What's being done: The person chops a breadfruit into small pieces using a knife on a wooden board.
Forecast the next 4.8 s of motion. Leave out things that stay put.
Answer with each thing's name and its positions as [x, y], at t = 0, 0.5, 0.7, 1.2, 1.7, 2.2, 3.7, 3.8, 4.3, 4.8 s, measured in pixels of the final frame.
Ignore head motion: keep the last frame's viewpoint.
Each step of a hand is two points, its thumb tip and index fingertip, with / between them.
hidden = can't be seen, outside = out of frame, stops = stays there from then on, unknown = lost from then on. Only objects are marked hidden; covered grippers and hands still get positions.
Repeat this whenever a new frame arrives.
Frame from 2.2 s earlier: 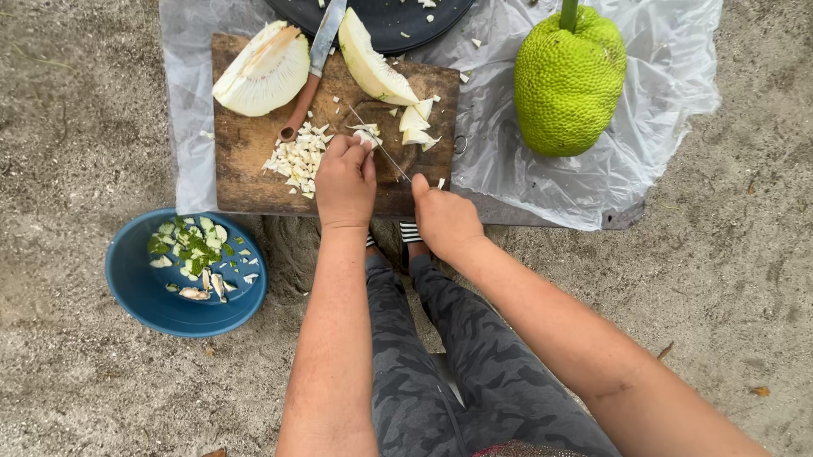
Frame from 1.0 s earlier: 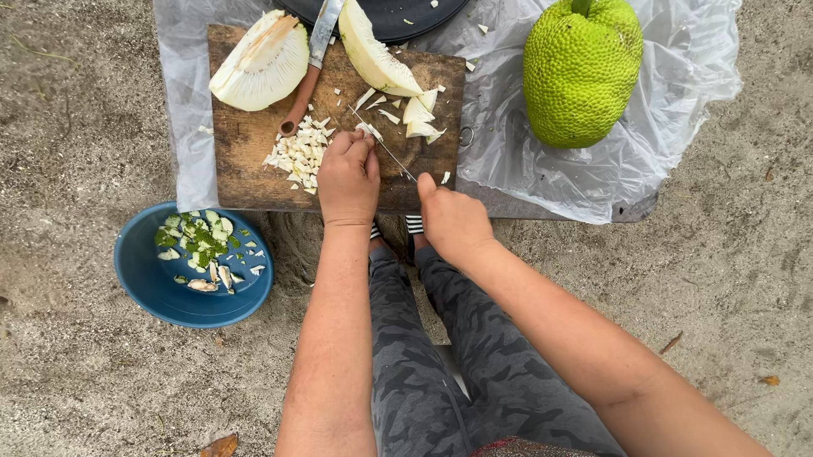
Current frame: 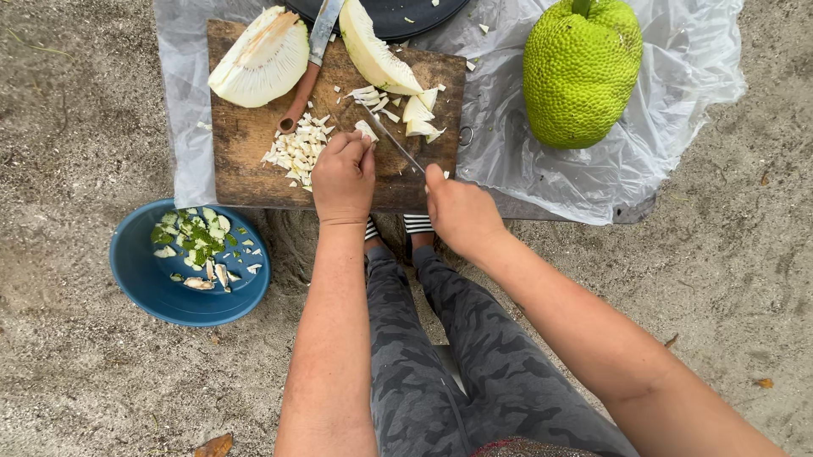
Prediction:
thin-bladed kitchen knife: [406, 155] [392, 157] [385, 151] [396, 152] [394, 168] [381, 155] [405, 181] [401, 180] [388, 174] [398, 181]
small white breadfruit chunk: [365, 131] [362, 130] [362, 132] [362, 133] [362, 133] [359, 132] [363, 152] stops
left hand: [370, 145]/[368, 144] [369, 144]/[367, 144] [368, 145]/[365, 143] [365, 149]/[367, 141] [365, 149]/[365, 144] [364, 149]/[363, 143] [372, 165]/[356, 158] [367, 162]/[356, 155] [367, 169]/[363, 158] [364, 169]/[359, 157]
right hand: [432, 194]/[439, 184] [416, 195]/[422, 185] [412, 190]/[413, 177] [418, 185]/[423, 176] [415, 206]/[423, 200] [399, 194]/[408, 187] [427, 218]/[438, 214] [428, 217]/[438, 212] [409, 211]/[416, 205] [418, 219]/[429, 216]

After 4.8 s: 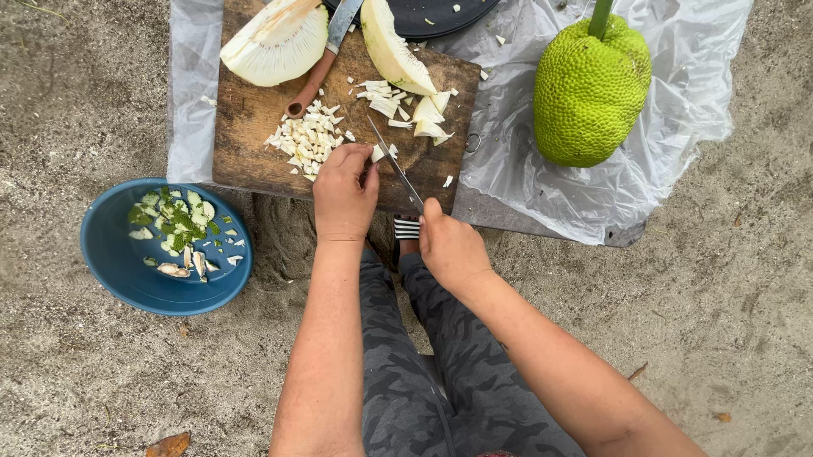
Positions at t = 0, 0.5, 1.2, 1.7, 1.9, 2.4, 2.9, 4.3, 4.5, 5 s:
thin-bladed kitchen knife: [405, 182] [384, 160] [402, 185] [421, 205] [422, 195] [433, 195] [427, 191] [388, 170] [405, 184] [382, 171]
small white breadfruit chunk: [377, 154] [376, 156] [382, 156] [387, 151] [396, 148] hidden hidden hidden hidden hidden
bunch of thin breadfruit strips: [382, 98] [382, 98] [382, 98] [382, 98] [382, 98] [398, 106] [379, 92] stops
left hand: [374, 166]/[371, 153] [376, 166]/[373, 157] [379, 166]/[378, 160] [373, 163]/[376, 156] [376, 164]/[381, 148] [400, 125]/[415, 101] [400, 160]/[398, 140] [374, 164]/[374, 154] [368, 170]/[370, 153] [369, 162]/[366, 154]
right hand: [422, 221]/[433, 220] [410, 205]/[412, 196] [419, 222]/[429, 218] [435, 243]/[444, 239] [430, 235]/[440, 229] [434, 236]/[443, 236] [435, 232]/[445, 231] [412, 214]/[414, 207] [422, 224]/[430, 220] [405, 217]/[409, 208]

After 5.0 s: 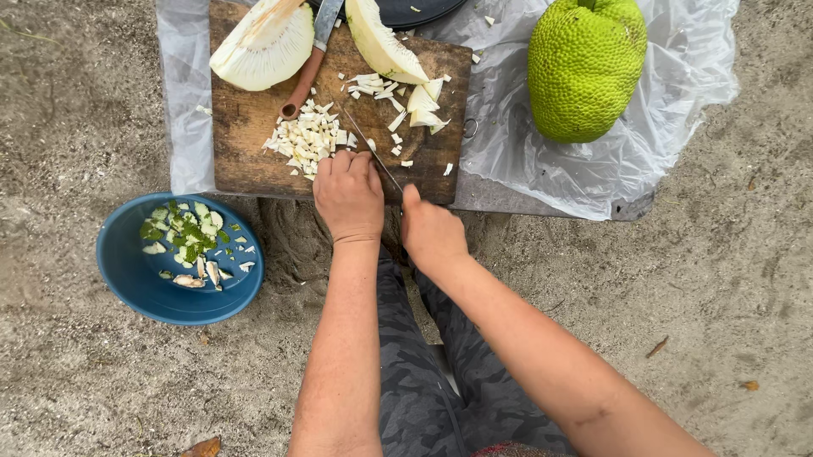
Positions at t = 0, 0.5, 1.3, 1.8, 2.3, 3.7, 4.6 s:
thin-bladed kitchen knife: [385, 170] [426, 196] [434, 178] [429, 186] [423, 186] [411, 185] [408, 190]
bunch of thin breadfruit strips: [375, 88] [375, 88] [392, 92] [377, 142] [379, 158] stops
left hand: [371, 163]/[367, 156] [379, 163]/[375, 126] [383, 96]/[388, 80] [387, 161]/[386, 140] [388, 170]/[378, 150] [378, 162]/[376, 159] [375, 162]/[371, 154]
right hand: [411, 215]/[415, 205] [434, 236]/[443, 231] [435, 218]/[445, 217] [440, 228]/[449, 222] [450, 228]/[457, 216] [431, 222]/[441, 217] [425, 225]/[437, 220]

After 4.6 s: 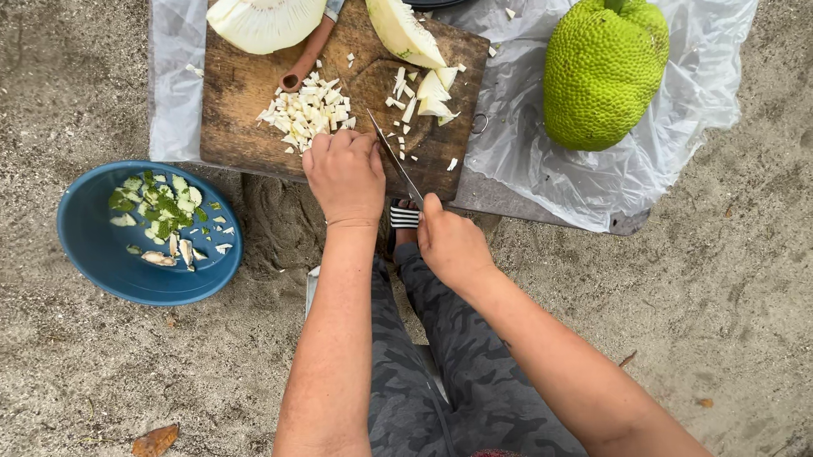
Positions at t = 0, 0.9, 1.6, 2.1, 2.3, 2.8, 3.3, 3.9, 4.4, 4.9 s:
thin-bladed kitchen knife: [406, 180] [447, 202] [393, 187] [423, 190] [442, 191] [439, 187] [423, 177] [422, 172] [405, 150] [405, 157]
pile of diced breadfruit: [307, 110] [307, 110] [345, 123] [351, 125] [312, 126] stops
left hand: [376, 147]/[373, 140] [367, 143]/[369, 133] [354, 130]/[353, 108] [381, 111]/[375, 100] [410, 128]/[410, 120] [404, 132]/[405, 124] [398, 138]/[397, 137] [387, 147]/[389, 137] stops
right hand: [421, 218]/[433, 214] [449, 243]/[459, 240] [400, 229]/[410, 224] [427, 227]/[437, 225] [444, 232]/[453, 229] [443, 225]/[453, 222] [435, 221]/[445, 213] [431, 211]/[441, 211] [419, 195]/[426, 188] [418, 199]/[426, 191]

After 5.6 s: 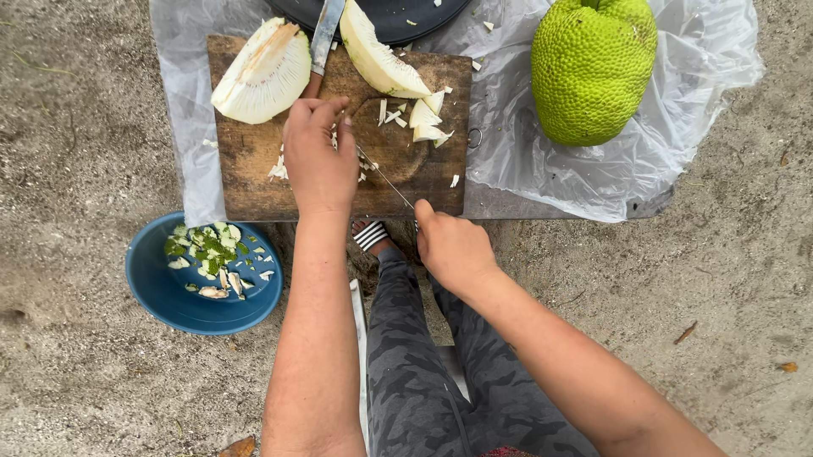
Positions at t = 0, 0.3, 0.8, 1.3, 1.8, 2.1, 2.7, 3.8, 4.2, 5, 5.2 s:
thin-bladed kitchen knife: [398, 192] [440, 184] [442, 190] [421, 176] [414, 175] [417, 179] [400, 169] [413, 204] [403, 190] [377, 185] [413, 166]
pile of diced breadfruit: [311, 155] [305, 162] [305, 162] [305, 162] [305, 162] [305, 162] [305, 162] [305, 162] [305, 162] [338, 156] [340, 158]
left hand: [346, 121]/[345, 107] [405, 137]/[381, 119] [403, 142]/[395, 128] [391, 168]/[382, 159] [384, 160]/[383, 155] [380, 155]/[381, 155] [376, 159]/[376, 156] [375, 161]/[374, 159] [378, 164]/[376, 160] [334, 169]/[338, 144] [334, 170]/[331, 148]
right hand: [424, 234]/[429, 219] [447, 221]/[459, 217] [448, 225]/[460, 223] [436, 212]/[447, 209] [434, 214]/[441, 204] [434, 218]/[445, 215] [419, 213]/[425, 205] [426, 247]/[435, 240] [418, 233]/[425, 225] [388, 229]/[396, 220] [420, 215]/[430, 206]

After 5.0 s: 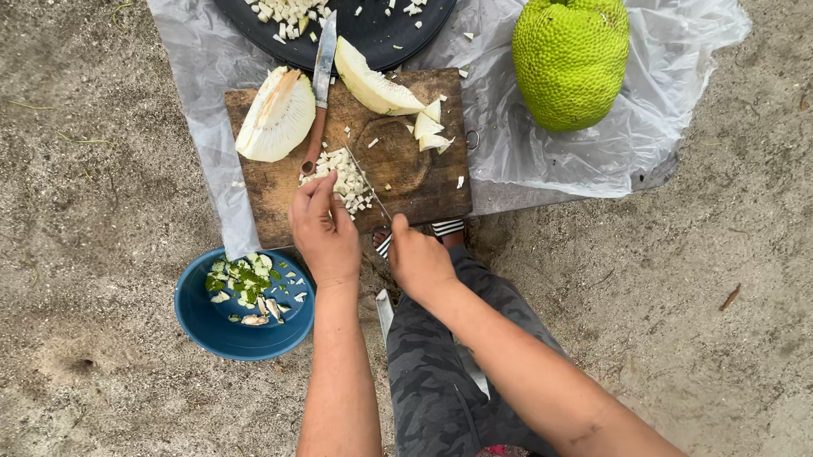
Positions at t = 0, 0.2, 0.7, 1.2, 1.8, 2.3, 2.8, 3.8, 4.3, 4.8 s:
thin-bladed kitchen knife: [380, 203] [411, 180] [452, 196] [432, 210] [413, 210] [398, 190] [411, 210] [392, 193] [411, 196] [420, 203]
pile of diced breadfruit: [340, 180] [342, 183] [315, 193] stops
triangular breadfruit slice: [431, 142] [431, 142] [433, 139] [401, 171] [391, 166] [390, 167] [392, 166] [389, 166] [384, 165] [391, 168]
left hand: [335, 198]/[335, 174] [335, 199]/[329, 179] [423, 169]/[427, 138] [396, 186]/[381, 185] [377, 188]/[373, 189] [378, 189]/[375, 189] [374, 190]/[373, 191] [377, 194]/[374, 191] [374, 191]/[372, 190] [381, 196]/[375, 184]
right hand: [397, 242]/[403, 233] [425, 225]/[433, 215] [458, 233]/[465, 231] [438, 244]/[449, 240] [429, 248]/[440, 238] [429, 233]/[428, 219] [428, 245]/[438, 236] [415, 233]/[419, 219] [440, 236]/[441, 220] [442, 232]/[451, 227]

